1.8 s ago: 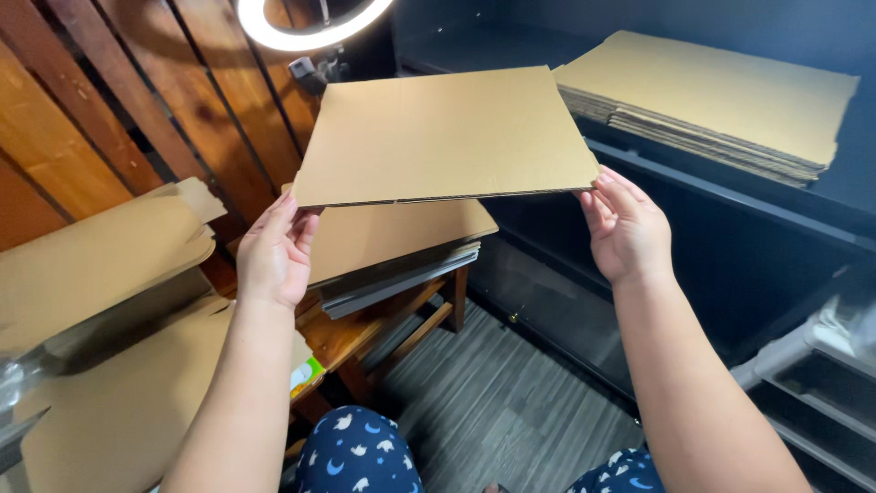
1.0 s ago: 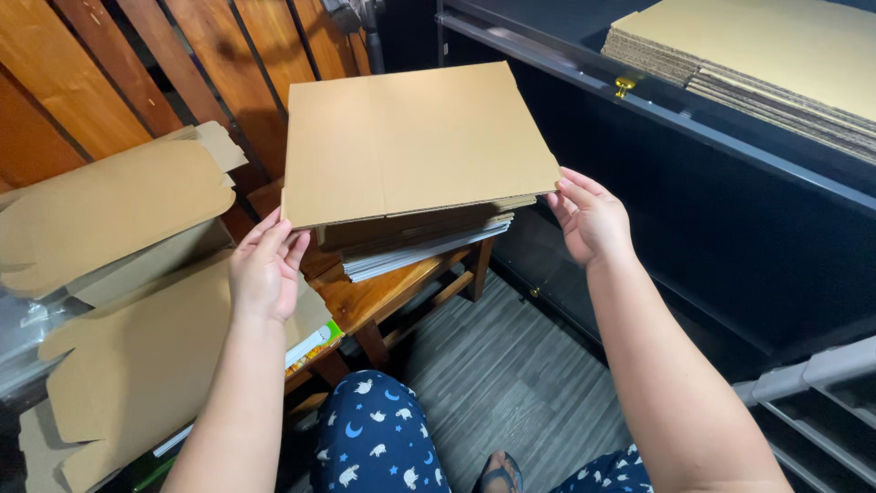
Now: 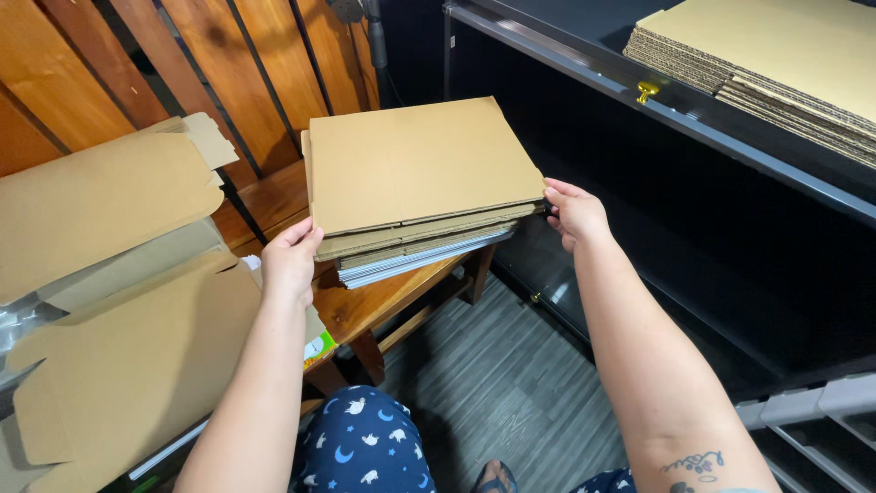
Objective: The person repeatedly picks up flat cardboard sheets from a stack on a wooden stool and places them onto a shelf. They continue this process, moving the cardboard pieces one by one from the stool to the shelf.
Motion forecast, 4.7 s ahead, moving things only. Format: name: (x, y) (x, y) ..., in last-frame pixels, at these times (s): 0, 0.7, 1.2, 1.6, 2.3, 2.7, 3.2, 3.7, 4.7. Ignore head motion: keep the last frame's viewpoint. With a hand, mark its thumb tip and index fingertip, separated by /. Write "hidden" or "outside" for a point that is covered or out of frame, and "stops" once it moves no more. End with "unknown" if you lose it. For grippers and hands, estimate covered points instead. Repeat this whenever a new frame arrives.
left hand: (321, 230)/(310, 219) (322, 246)/(311, 235) (320, 249)/(311, 239) (321, 252)/(305, 237) (330, 260)/(324, 241) (330, 261)/(326, 246) (331, 265)/(329, 249) (328, 254)/(321, 236) (597, 103)/(599, 90)
right hand: (544, 188)/(547, 180) (538, 196)/(541, 186) (538, 197)/(540, 189) (544, 198)/(543, 189) (540, 230)/(537, 205) (534, 236)/(535, 205) (529, 244)/(536, 205) (570, 241)/(562, 224) outside

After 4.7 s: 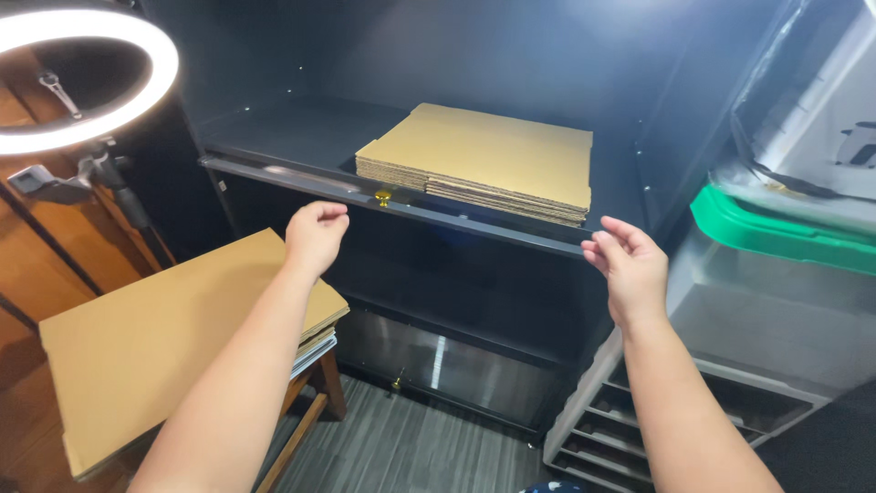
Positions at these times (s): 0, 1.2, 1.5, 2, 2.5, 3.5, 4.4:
flat brown cardboard sheet: (486, 148) (486, 146) (487, 148) (490, 150) (486, 159) (437, 191) (279, 234)
left hand: (346, 218)/(345, 208) (381, 172)/(358, 149) (376, 166)/(359, 151) (363, 159)/(355, 149) (348, 161)/(343, 168) (289, 222)/(287, 214) (82, 345)/(80, 326)
right hand: (600, 235)/(605, 219) (583, 216)/(591, 202) (582, 215)/(592, 201) (596, 209)/(597, 205) (602, 210)/(611, 213) (575, 232)/(578, 228) (450, 239)/(453, 229)

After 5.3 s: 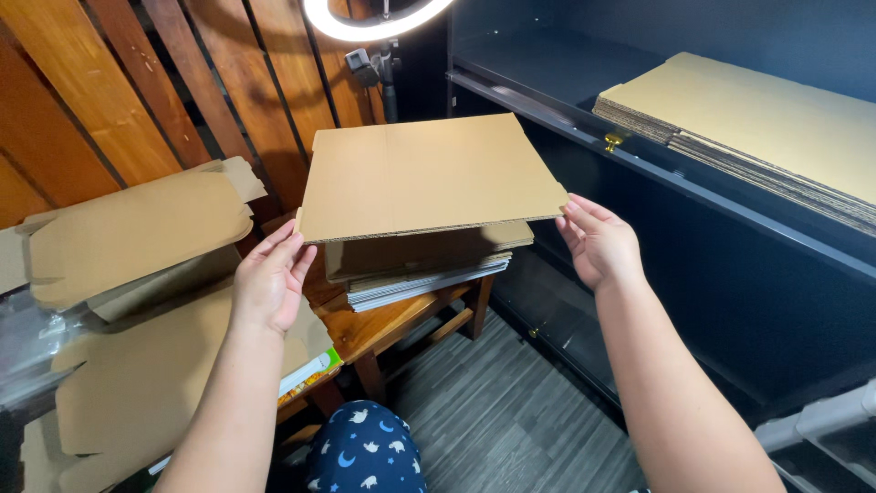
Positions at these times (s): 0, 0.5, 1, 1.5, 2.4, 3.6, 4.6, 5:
flat brown cardboard sheet: (426, 175) (418, 181) (417, 196) (415, 202) (413, 203) (415, 204) stops
left hand: (299, 235)/(296, 222) (318, 245)/(308, 233) (334, 256)/(323, 244) (338, 259)/(326, 248) (335, 265)/(326, 255) (383, 282)/(383, 253) (504, 231)/(506, 226) (595, 145)/(589, 131)
right hand: (564, 202)/(570, 196) (541, 215)/(543, 208) (529, 222)/(531, 213) (525, 226)/(530, 218) (520, 229)/(526, 218) (498, 276)/(498, 235) outside (870, 213)/outside

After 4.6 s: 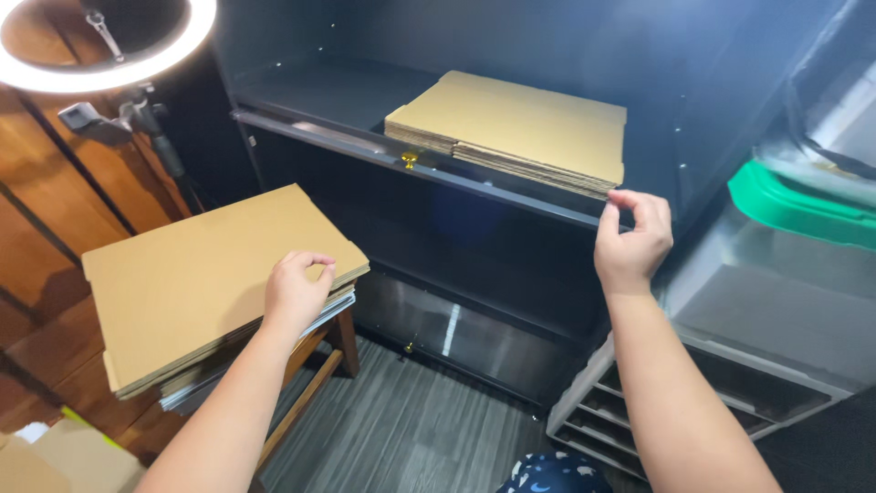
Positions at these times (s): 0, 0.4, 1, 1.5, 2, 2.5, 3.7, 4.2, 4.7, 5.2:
flat brown cardboard sheet: (517, 120) (517, 120) (517, 120) (517, 122) (516, 125) (513, 129) (458, 151) (419, 157) (296, 176) (227, 218)
left hand: (331, 268)/(332, 263) (392, 165)/(385, 153) (415, 135)/(403, 112) (417, 143)/(405, 117) (416, 145)/(401, 116) (394, 135)/(382, 120) (319, 196)/(317, 186) (273, 215)/(266, 201) (111, 278)/(103, 264) (23, 350)/(14, 334)
right hand: (613, 203)/(611, 194) (598, 185)/(619, 163) (592, 183)/(612, 169) (593, 184)/(615, 171) (596, 190)/(615, 175) (610, 186)/(615, 181) (584, 203)/(592, 198) (551, 207)/(558, 196) (432, 207)/(440, 198) (363, 227)/(369, 219)

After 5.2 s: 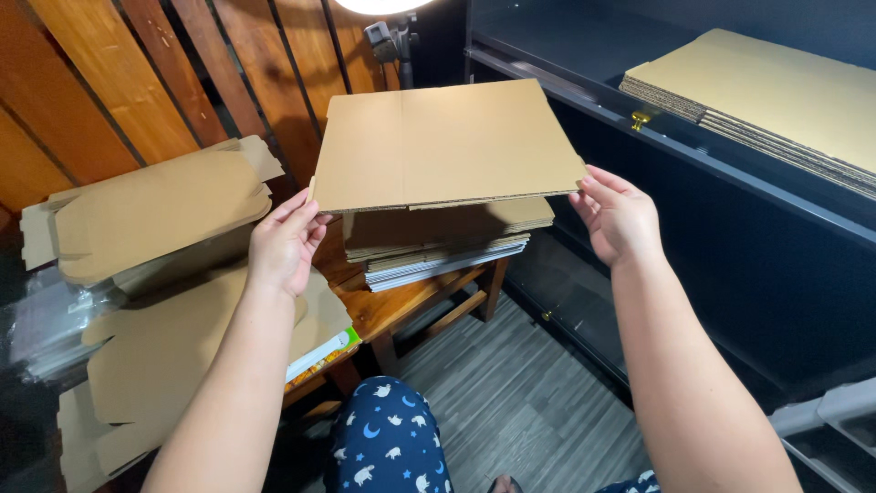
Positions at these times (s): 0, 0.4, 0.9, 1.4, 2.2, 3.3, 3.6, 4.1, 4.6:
flat brown cardboard sheet: (442, 144) (435, 151) (436, 163) (437, 172) (435, 178) (434, 180) stops
left hand: (317, 204)/(312, 191) (321, 213)/(311, 202) (343, 220)/(330, 210) (354, 227)/(343, 217) (357, 237)/(345, 228) (354, 246)/(357, 232) (367, 247)/(358, 234) stops
right hand: (581, 175)/(587, 169) (569, 179)/(575, 175) (556, 186)/(561, 181) (547, 199)/(552, 194) (544, 204)/(548, 199) (545, 222)/(544, 208) (533, 248)/(544, 211) stops

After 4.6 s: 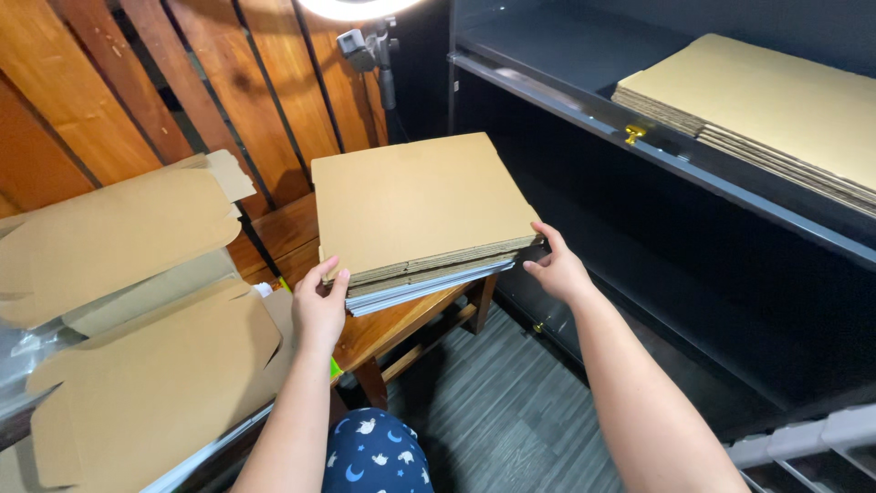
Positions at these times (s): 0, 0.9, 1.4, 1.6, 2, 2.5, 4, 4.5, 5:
flat brown cardboard sheet: (780, 101) (780, 101) (780, 101) (770, 112) (770, 112) (768, 115) (728, 126) (666, 129) (671, 130)
left hand: (345, 274)/(334, 259) (557, 156)/(559, 149) (647, 98)/(626, 67) (663, 97)/(640, 64) (666, 100)/(644, 79) (664, 98)/(643, 77) (614, 89)/(582, 91) (558, 120)/(539, 108) (534, 131)/(520, 127)
right hand: (526, 263)/(535, 224) outside outside outside outside outside outside outside outside

